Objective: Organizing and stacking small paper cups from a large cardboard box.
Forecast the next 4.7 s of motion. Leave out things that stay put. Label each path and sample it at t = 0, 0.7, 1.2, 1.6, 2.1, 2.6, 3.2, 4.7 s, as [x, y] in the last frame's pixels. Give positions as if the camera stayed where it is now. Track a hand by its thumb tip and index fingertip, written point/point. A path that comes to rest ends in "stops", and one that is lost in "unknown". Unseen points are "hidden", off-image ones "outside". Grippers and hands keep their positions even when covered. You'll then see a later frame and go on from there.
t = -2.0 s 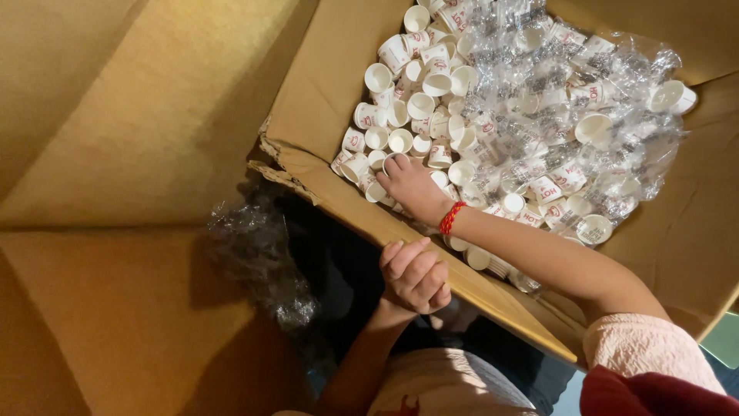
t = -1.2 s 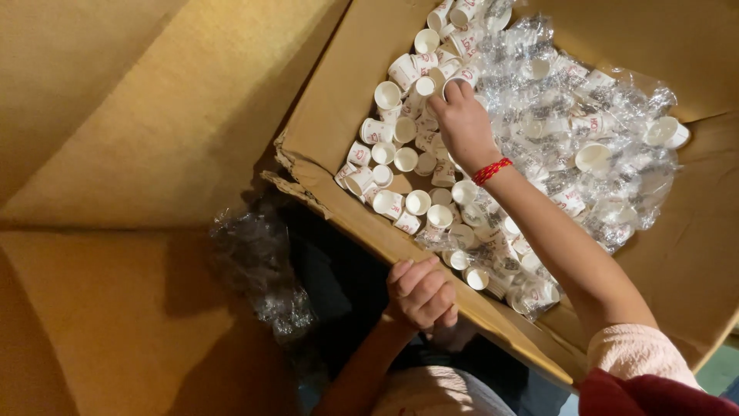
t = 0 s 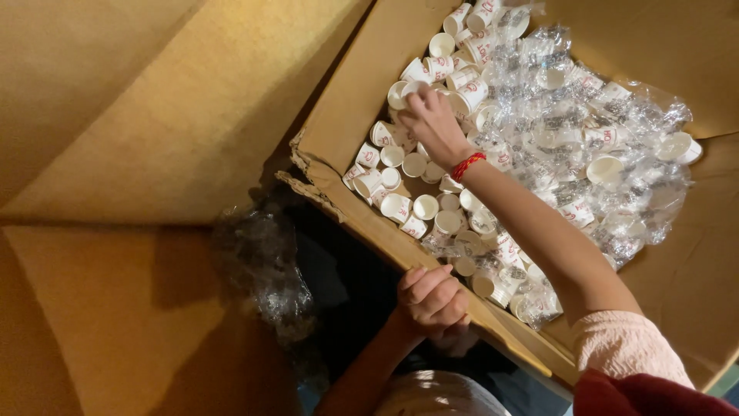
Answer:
stack of white paper cups: [411, 99] [426, 123] [450, 104] [428, 130] [437, 120] [475, 131] [501, 126] [526, 233]
left hand: [471, 313]/[464, 294] [471, 317]/[464, 296] [468, 314]/[461, 298] [474, 318]/[465, 302] [466, 316]/[460, 296] [470, 311]/[463, 294] [484, 286]/[465, 259] [545, 264]/[535, 187]
right hand: [413, 125]/[403, 116] [426, 152]/[414, 132] [434, 143]/[431, 118] [416, 163]/[413, 148] [422, 152]/[423, 138] [451, 164]/[454, 144] [459, 167]/[479, 130] [572, 232]/[551, 219]

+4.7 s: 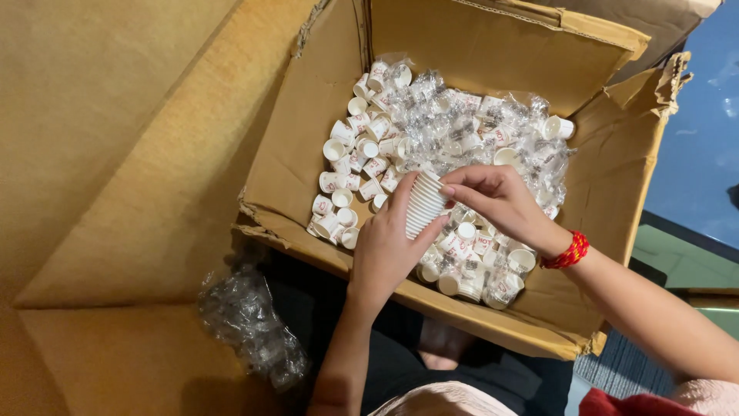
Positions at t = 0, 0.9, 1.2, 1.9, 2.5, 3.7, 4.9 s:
left hand: [443, 222]/[413, 171] [443, 222]/[411, 184] [442, 220]/[415, 190] [437, 229]/[412, 191] [437, 228]/[409, 194] [434, 231]/[405, 204] [428, 238]/[409, 203]
right hand: [451, 191]/[438, 189] [449, 202]/[441, 195] [447, 204]/[440, 198] [443, 213]/[438, 201] [439, 214]/[432, 200] [430, 222]/[429, 202] [426, 227]/[424, 192]

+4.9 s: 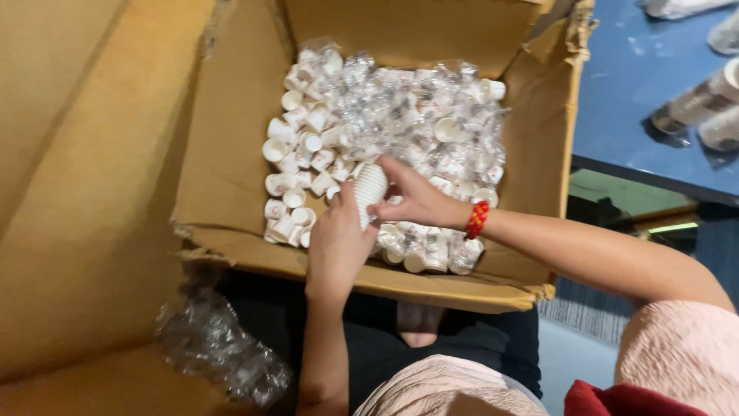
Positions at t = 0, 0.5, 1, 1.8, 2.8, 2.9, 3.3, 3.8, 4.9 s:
stack of white paper cups: [367, 196] [371, 193] [361, 206] stops
left hand: [376, 221]/[351, 190] [379, 228]/[355, 187] [379, 233]/[343, 176] [362, 221]/[342, 178] [362, 212]/[341, 176] stops
right hand: [371, 210]/[364, 176] [374, 208]/[375, 177] [371, 212]/[363, 180] [370, 212]/[362, 181] [382, 172]/[364, 180] [378, 172]/[362, 180] [382, 179]/[369, 173] [382, 183]/[368, 175] [380, 190]/[371, 185]

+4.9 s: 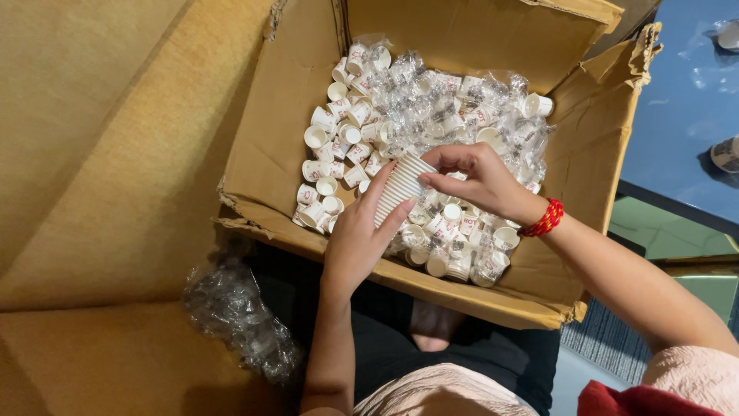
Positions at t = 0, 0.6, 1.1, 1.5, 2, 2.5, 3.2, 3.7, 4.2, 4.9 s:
left hand: [410, 201]/[392, 161] [411, 204]/[389, 176] [415, 203]/[391, 176] [414, 203]/[385, 173] [410, 204]/[383, 173] stops
right hand: [425, 180]/[416, 174] [424, 186]/[417, 178] [416, 182]/[411, 161] [418, 178]/[410, 153] [416, 179]/[409, 145] [418, 180]/[415, 165] [419, 182]/[417, 171] [418, 184]/[413, 168] [416, 192]/[411, 170] [415, 193]/[410, 170]

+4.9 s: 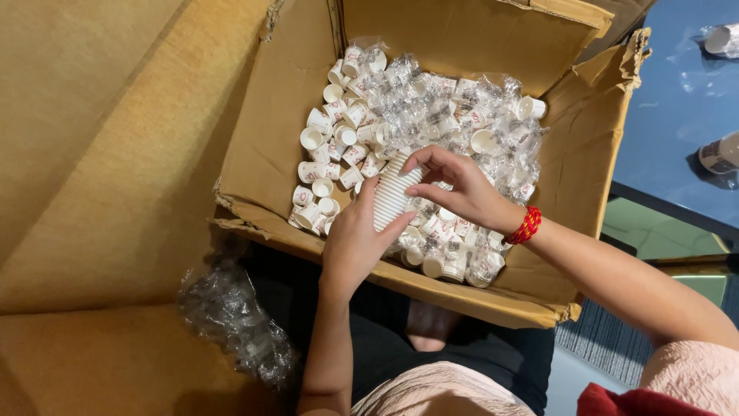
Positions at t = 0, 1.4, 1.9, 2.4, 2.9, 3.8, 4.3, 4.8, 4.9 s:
left hand: [413, 213]/[377, 178] [412, 220]/[379, 180] [410, 226]/[379, 180] [404, 211]/[380, 180] [377, 192]/[381, 189] stops
right hand: [412, 193]/[407, 171] [405, 209]/[405, 174] [404, 211]/[405, 174] [404, 212]/[405, 173] [400, 217]/[404, 176] [398, 229]/[403, 174] [396, 231]/[402, 175] stops

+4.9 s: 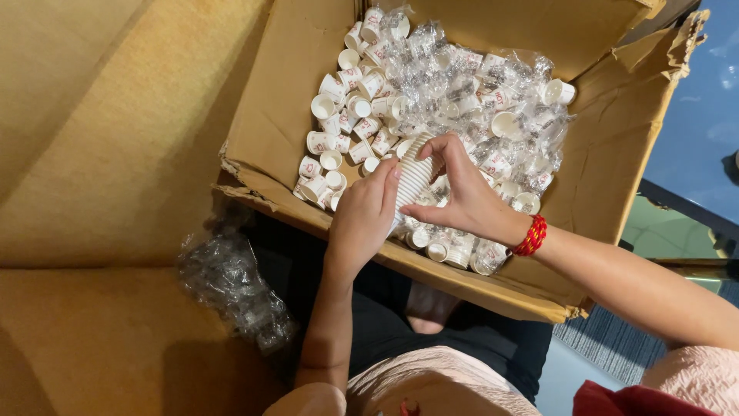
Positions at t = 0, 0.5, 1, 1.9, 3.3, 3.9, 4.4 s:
stack of white paper cups: [411, 179] [413, 177] [412, 170] [383, 179] [392, 220] [444, 272] [435, 280]
clear printed plastic sleeve: hidden hidden hidden hidden [553, 166] [548, 240] [533, 242]
left hand: [396, 170]/[398, 166] [404, 170]/[402, 160] [445, 171]/[422, 138] [373, 153]/[376, 119] [377, 150]/[407, 180] [397, 205]/[451, 196] [388, 226]/[431, 203]
right hand: [406, 213]/[423, 154] [406, 214]/[422, 153] [445, 168]/[436, 162] [569, 218]/[573, 188] [669, 175]/[678, 177] [649, 280]/[654, 286] [624, 266]/[627, 273]

